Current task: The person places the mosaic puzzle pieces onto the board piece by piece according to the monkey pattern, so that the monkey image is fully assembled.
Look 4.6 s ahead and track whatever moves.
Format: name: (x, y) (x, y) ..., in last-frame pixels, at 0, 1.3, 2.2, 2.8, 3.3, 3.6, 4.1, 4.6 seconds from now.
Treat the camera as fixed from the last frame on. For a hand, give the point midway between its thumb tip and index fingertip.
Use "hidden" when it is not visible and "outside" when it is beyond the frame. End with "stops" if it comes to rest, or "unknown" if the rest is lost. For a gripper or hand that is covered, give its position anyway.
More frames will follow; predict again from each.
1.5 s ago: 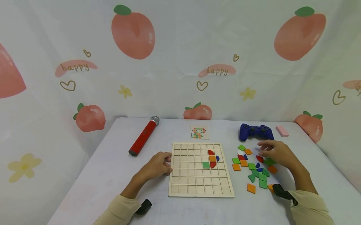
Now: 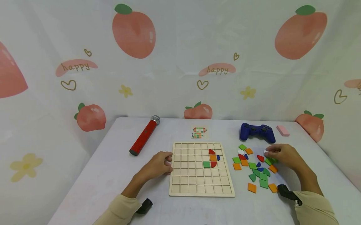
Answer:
white round eye tile: (266, 153) (223, 154) (205, 157) stops
right hand: (265, 153) (221, 155) (203, 159) (203, 158) (212, 150) (224, 144) (238, 145) (242, 147)

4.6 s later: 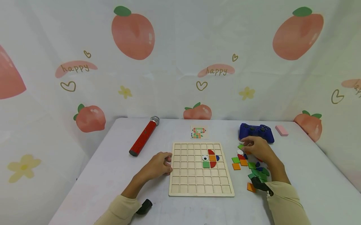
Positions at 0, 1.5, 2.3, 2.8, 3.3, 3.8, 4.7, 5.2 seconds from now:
light green square tile: (241, 147) (241, 146) (230, 145) (214, 150) (206, 152) stops
right hand: (241, 147) (241, 149) (229, 147) (212, 151) (204, 153) (203, 153) (203, 151) (221, 146)

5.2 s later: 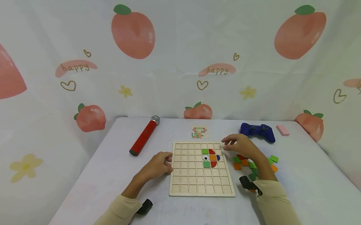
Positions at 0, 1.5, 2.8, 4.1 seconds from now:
light green square tile: (274, 159) (274, 159) (271, 153) (224, 148)
right hand: (222, 146) (274, 157) (272, 154) (223, 150)

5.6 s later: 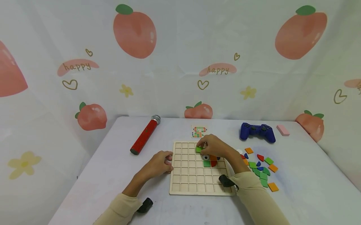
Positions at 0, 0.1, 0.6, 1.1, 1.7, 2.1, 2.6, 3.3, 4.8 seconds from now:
light green square tile: (269, 161) (269, 161) (269, 161) (269, 161) (269, 161) (269, 161) (269, 161) (268, 158) (218, 151)
right hand: (197, 151) (196, 151) (196, 152) (208, 149) (235, 153) (253, 157) (266, 160) (269, 159) (217, 152)

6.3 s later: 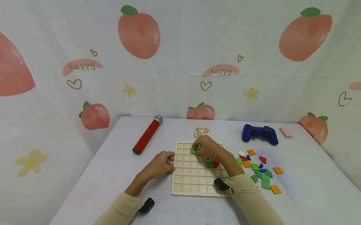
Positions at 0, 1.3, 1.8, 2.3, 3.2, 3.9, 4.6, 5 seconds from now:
red quarter-circle tile: (263, 159) (263, 159) (263, 159) (263, 159) (263, 159) (260, 156) (236, 153) (222, 152)
right hand: (192, 152) (212, 151) (232, 154) (247, 155) (263, 160) (260, 158) (235, 155) (220, 153)

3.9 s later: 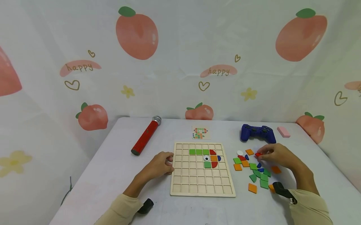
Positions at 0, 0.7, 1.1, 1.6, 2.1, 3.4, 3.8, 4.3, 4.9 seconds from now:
red quarter-circle tile: (258, 155) (235, 152) (220, 152) (205, 152) (193, 152) (185, 151) stops
right hand: (258, 158) (234, 155) (219, 153) (203, 153) (191, 153) (183, 154) (185, 154) (203, 154) (228, 152)

